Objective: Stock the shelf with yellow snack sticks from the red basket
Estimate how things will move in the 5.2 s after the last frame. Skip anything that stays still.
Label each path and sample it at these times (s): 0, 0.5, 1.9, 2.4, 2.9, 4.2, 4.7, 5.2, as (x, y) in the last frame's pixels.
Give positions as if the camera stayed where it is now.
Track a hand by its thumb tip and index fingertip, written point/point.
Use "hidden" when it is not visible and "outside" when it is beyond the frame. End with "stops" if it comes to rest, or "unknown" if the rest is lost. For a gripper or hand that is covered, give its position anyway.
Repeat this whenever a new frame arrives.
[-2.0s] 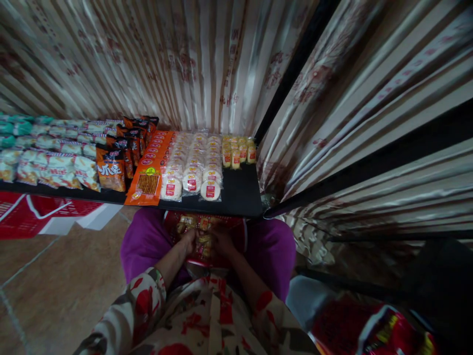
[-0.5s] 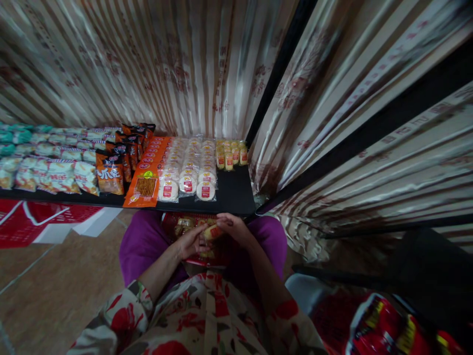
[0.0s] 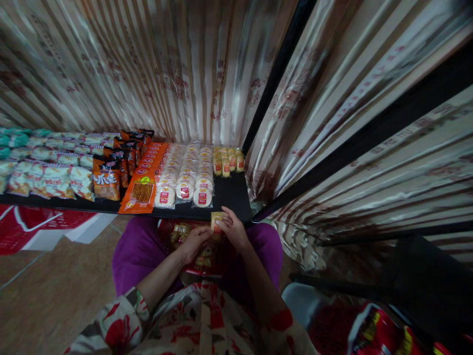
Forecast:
yellow snack stick packet: (218, 221) (222, 210) (237, 185) (238, 175) (236, 169) stops
left hand: (216, 232)/(216, 235) (224, 220)/(220, 216) (231, 189)/(236, 190) (232, 179)/(230, 177) (230, 180)/(231, 175) (230, 181)/(232, 176) (229, 182)/(231, 179) (230, 199)/(234, 197)
right hand: (217, 221)/(220, 208) (226, 217)/(226, 212) unknown

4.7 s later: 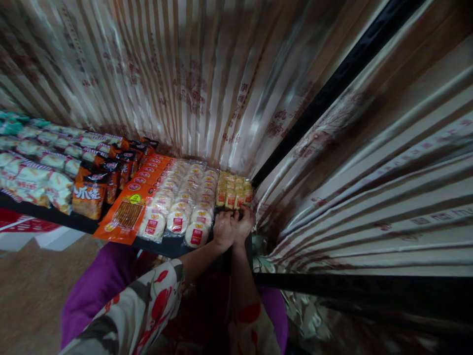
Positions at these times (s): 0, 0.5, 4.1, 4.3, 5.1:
left hand: (231, 219)/(233, 214) (228, 244)/(234, 240) (185, 278)/(194, 273) (180, 286)/(191, 276) (182, 301)/(191, 283)
right hand: (238, 214)/(237, 208) (235, 237)/(232, 229) unknown

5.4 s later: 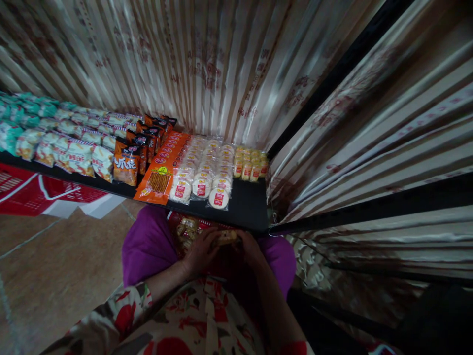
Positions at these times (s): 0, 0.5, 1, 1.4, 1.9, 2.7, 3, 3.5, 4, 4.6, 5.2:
yellow snack stick packet: (227, 237) (231, 232) (236, 222) (238, 219) (250, 208) (257, 196) (260, 194) (265, 182) (267, 181) (268, 172) (266, 170)
left hand: (215, 247)/(221, 235) (223, 240)/(226, 231) (226, 222)/(229, 226) (230, 220)/(233, 226) (242, 217)/(243, 216) (248, 201)/(254, 203) (253, 197)/(254, 197) (259, 188)/(259, 181) (261, 187)/(261, 179) (253, 186)/(256, 180) (253, 185)/(259, 178)
right hand: (236, 232)/(231, 238) (241, 225)/(232, 225) (250, 217)/(241, 228) (248, 219)/(244, 223) (250, 213)/(252, 208) (252, 202)/(257, 198) (257, 198)/(263, 194) (260, 190)/(269, 186) (263, 188)/(267, 184) (265, 179)/(265, 177) (265, 175)/(270, 175)

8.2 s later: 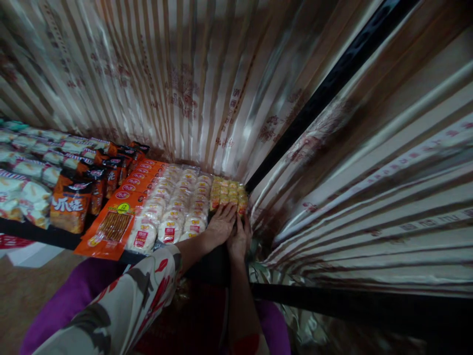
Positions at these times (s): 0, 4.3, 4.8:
right hand: (235, 226)/(237, 214) (165, 279)/(168, 276) (173, 283)/(175, 275)

